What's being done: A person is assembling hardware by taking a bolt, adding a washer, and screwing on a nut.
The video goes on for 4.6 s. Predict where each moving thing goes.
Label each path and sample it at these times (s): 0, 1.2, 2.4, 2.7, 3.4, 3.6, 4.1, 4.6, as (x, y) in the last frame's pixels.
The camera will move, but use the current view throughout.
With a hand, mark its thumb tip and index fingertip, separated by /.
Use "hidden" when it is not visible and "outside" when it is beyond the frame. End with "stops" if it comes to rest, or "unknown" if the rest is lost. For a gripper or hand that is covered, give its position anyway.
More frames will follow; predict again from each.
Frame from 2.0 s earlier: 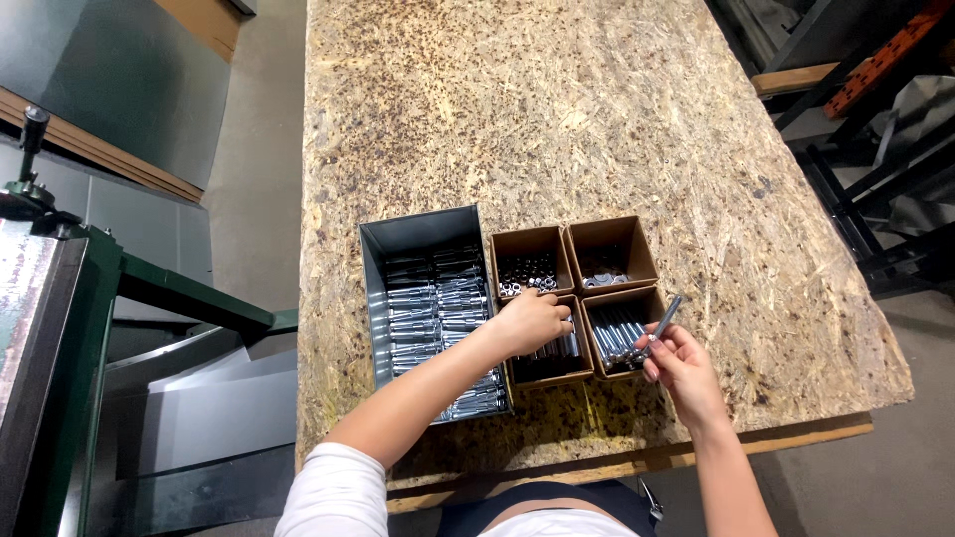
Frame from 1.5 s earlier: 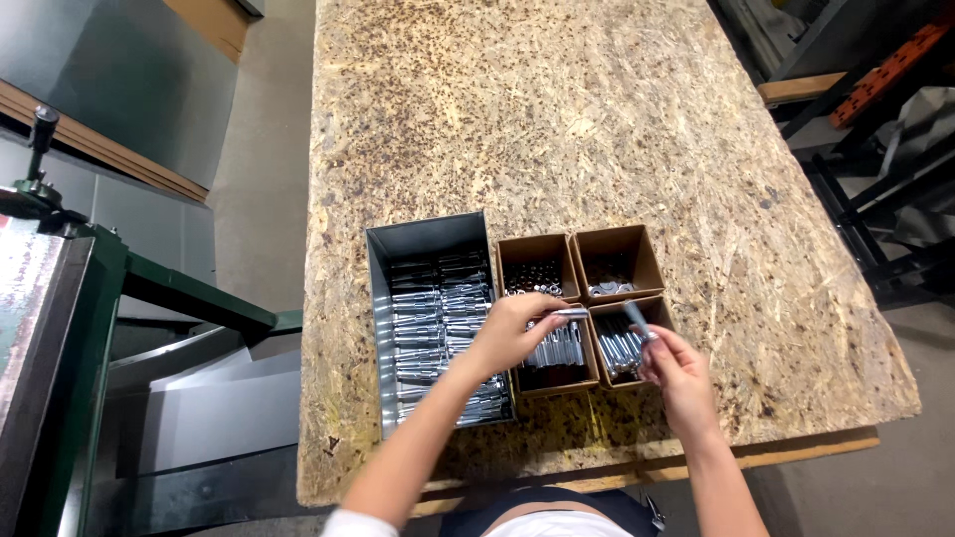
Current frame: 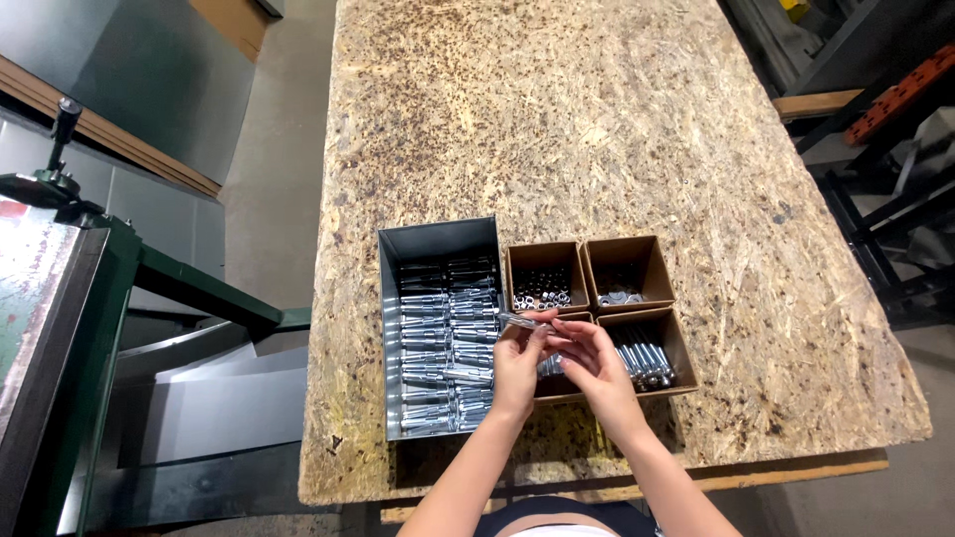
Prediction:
silver anchor bolt: (534, 327) (509, 325) (498, 321) (492, 317) (498, 320) (502, 318) (525, 331) (541, 349)
slotted metal sleeve: (528, 324) (510, 324) (498, 321) (492, 317) (498, 320) (502, 318) (525, 331) (541, 349)
flat metal washer: hidden hidden (514, 309) (508, 306) (515, 309) (519, 309) (545, 324) (560, 340)
small silver nut: hidden hidden hidden hidden (526, 284) (534, 281) (553, 322) (567, 338)
left hand: (546, 322)/(551, 315) (512, 340)/(509, 317) (490, 342)/(487, 320) (481, 336)/(481, 316) (490, 336)/(490, 317) (491, 336)/(493, 317) (508, 346)/(512, 328) (519, 360)/(529, 345)
right hand: (558, 365)/(564, 325) (619, 275)/(618, 270) (537, 281)/(530, 267) (524, 293)/(518, 284) (524, 286)/(520, 278) (538, 286)/(531, 270) (556, 332)/(552, 315) (568, 344)/(564, 329)

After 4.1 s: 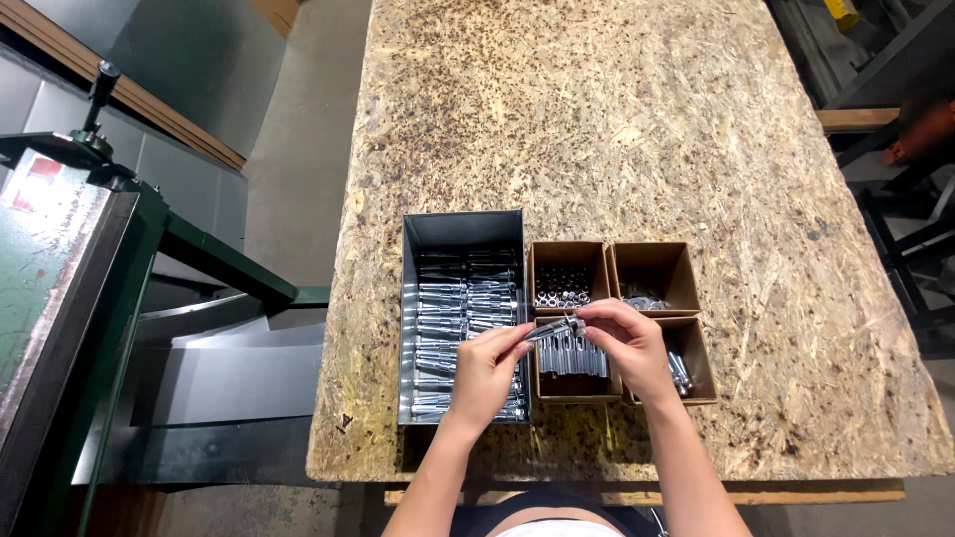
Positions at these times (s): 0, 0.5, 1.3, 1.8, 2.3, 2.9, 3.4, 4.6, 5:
silver anchor bolt: (549, 328) (564, 348) (569, 347) (573, 341) (567, 336) (562, 337) (548, 331) (484, 340) hidden
slotted metal sleeve: (549, 328) (564, 348) (569, 347) (574, 341) (567, 336) (562, 337) (548, 331) hidden hidden
flat metal washer: (570, 324) (585, 341) (590, 339) (596, 337) (590, 329) (584, 333) (568, 326) hidden hidden
small silver nut: (579, 322) (592, 340) (598, 338) (601, 335) (597, 326) (591, 330) (572, 324) hidden hidden
left hand: (531, 342)/(536, 325) (541, 357)/(552, 343) (541, 360)/(554, 347) (552, 354)/(562, 340) (542, 345)/(554, 332) (537, 348)/(552, 335) (522, 344)/(536, 332) (468, 343)/(476, 346) (478, 353)/(482, 351)
right hand: (581, 332)/(579, 314) (593, 345)/(590, 330) (595, 341)/(592, 329) (607, 313)/(613, 355) (602, 313)/(605, 343) (592, 319)/(604, 351) (573, 321)/(580, 340) (588, 320)/(580, 329) (659, 313)/(650, 321)

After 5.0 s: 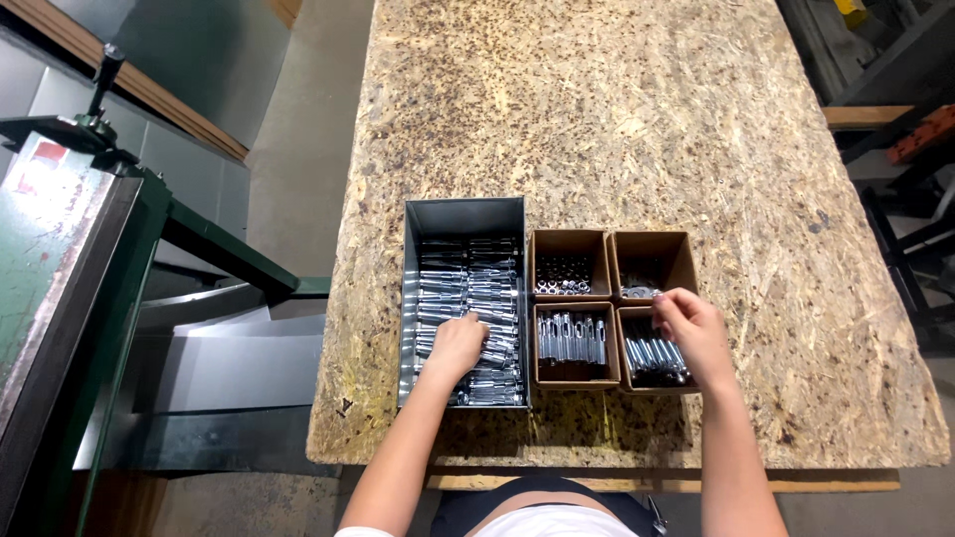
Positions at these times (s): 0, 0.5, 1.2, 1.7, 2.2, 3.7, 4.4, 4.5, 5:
silver anchor bolt: hidden hidden (630, 337) (595, 327) (523, 317) (545, 325) (528, 332) (531, 332) (541, 316)
slotted metal sleeve: hidden hidden hidden hidden hidden (590, 311) (528, 332) (531, 332) (541, 316)
left hand: (477, 343)/(481, 341) (502, 338)/(505, 330) (550, 356)/(554, 353) (582, 355)/(586, 334) (505, 336)/(518, 334) (526, 332)/(536, 338) (518, 338)/(523, 359) (521, 340)/(523, 358) (531, 321)/(532, 342)
right hand: (657, 303)/(648, 312) (649, 350)/(646, 340) (623, 348)/(641, 355) (586, 339)/(583, 328) (563, 339)/(572, 314) (598, 317)/(611, 294) (623, 275)/(627, 265) (625, 276)/(628, 275) (627, 265)/(627, 268)

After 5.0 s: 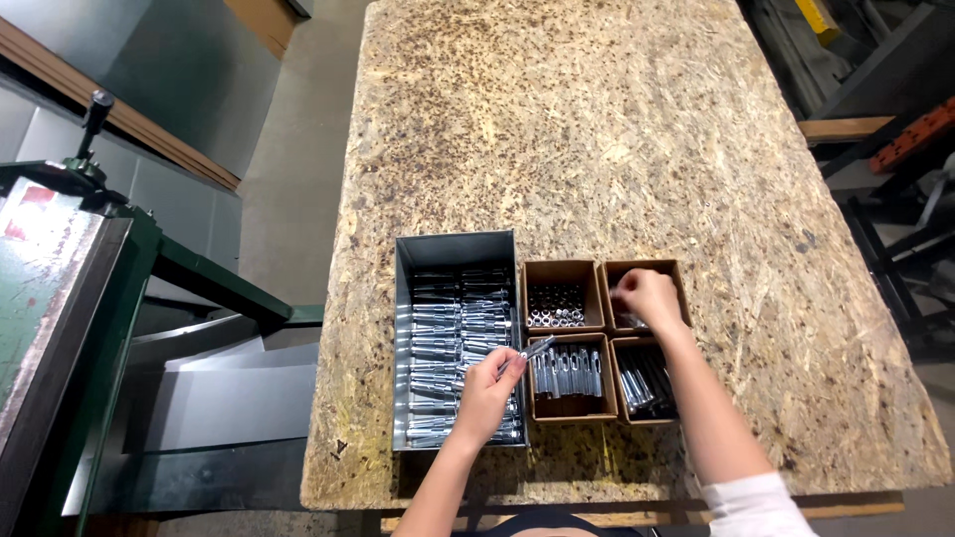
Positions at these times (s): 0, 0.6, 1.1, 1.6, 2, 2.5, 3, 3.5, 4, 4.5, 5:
silver anchor bolt: (531, 351) (564, 335) (524, 334) (509, 336) (514, 337) (512, 338) (522, 333) (547, 342) (558, 353) stops
slotted metal sleeve: (531, 351) (564, 335) (524, 334) (509, 336) (514, 337) (512, 338) (522, 333) (547, 342) (558, 352) stops
flat metal washer: hidden (593, 318) (537, 326) (522, 327) (526, 328) (527, 328) (535, 324) (565, 334) (576, 348) stops
small silver nut: hidden hidden hidden hidden hidden hidden (553, 300) (573, 330) (584, 348) stops
left hand: (522, 356)/(524, 377) (558, 345)/(565, 348) (522, 340)/(534, 347) (498, 344)/(512, 349) (505, 347)/(518, 351) (502, 345)/(515, 350) (513, 341)/(523, 347) (536, 348)/(544, 356) (539, 353)/(544, 365) stops
right hand: (617, 291)/(617, 293) (601, 324)/(594, 302) (561, 325)/(557, 282) (546, 307)/(545, 303) (542, 308)/(535, 307) (546, 316)/(537, 311) (556, 294)/(549, 287) (573, 332)/(571, 317) (577, 359)/(582, 345) (575, 349)/(573, 338) (585, 357)/(586, 341)

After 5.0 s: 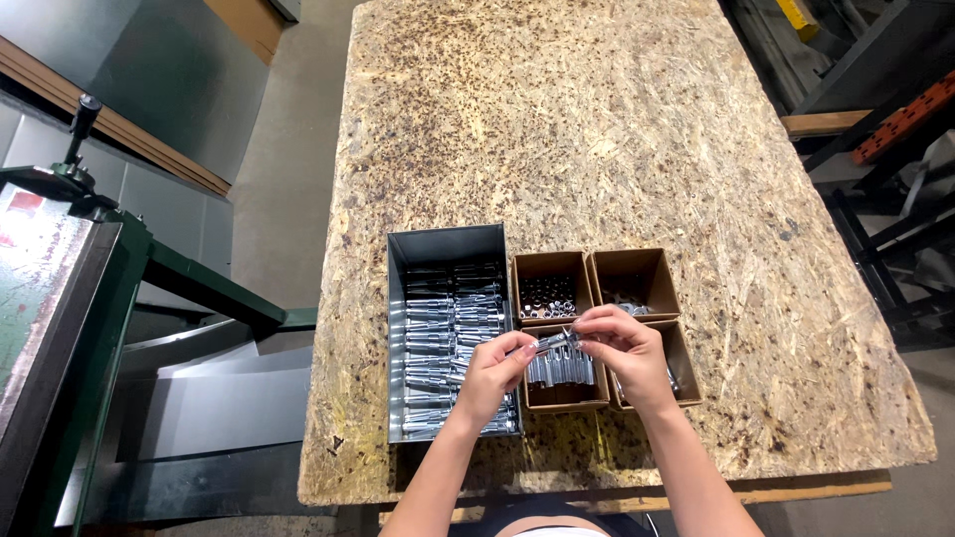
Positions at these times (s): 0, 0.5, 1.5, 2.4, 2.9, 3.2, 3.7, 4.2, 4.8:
left hand: (533, 348)/(544, 354) (542, 355)/(548, 357) (541, 346)/(547, 354) (537, 348)/(542, 356) (553, 356)/(558, 360) (546, 356)/(554, 361) (544, 344)/(552, 351) stops
right hand: (578, 344)/(578, 328) (578, 330)/(571, 333) (588, 324)/(590, 303) (576, 349)/(578, 335) (598, 311)/(577, 324) (588, 333)/(587, 354) (587, 320)/(592, 355) (586, 325)/(578, 330) (574, 316)/(580, 352)

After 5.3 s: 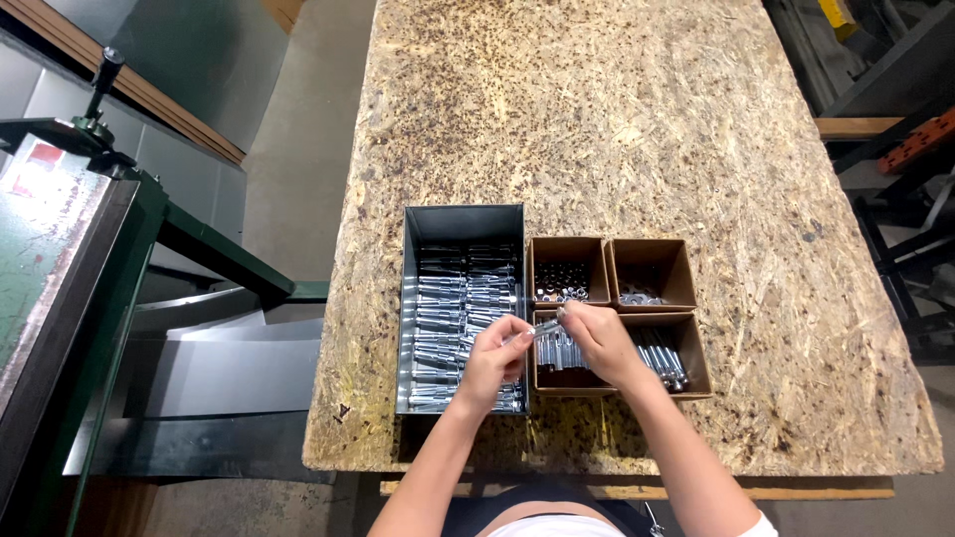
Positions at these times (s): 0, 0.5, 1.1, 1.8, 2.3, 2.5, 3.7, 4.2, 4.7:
silver anchor bolt: (540, 328) (488, 314) hidden hidden hidden hidden hidden hidden hidden
slotted metal sleeve: (540, 328) (488, 314) hidden hidden hidden hidden hidden hidden hidden
silver anchor bolt: hidden hidden hidden hidden hidden hidden (539, 324) (520, 315) (540, 311)
slotted metal sleeve: hidden hidden hidden hidden hidden hidden hidden (558, 342) (595, 304)
left hand: (533, 331)/(536, 338) (471, 325)/(479, 320) (485, 331)/(491, 324) (511, 339)/(512, 335) (559, 365)/(563, 365) (540, 356)/(545, 358) (516, 335)/(528, 340) (497, 325)/(508, 332) (515, 313)/(526, 317)
right hand: (562, 313)/(574, 339) (540, 317)/(541, 317) (581, 316)/(577, 318) (670, 298)/(667, 296) (646, 357)/(647, 349) (641, 354)/(648, 352) (558, 333)/(554, 325) (554, 336)/(565, 337) (613, 305)/(610, 298)

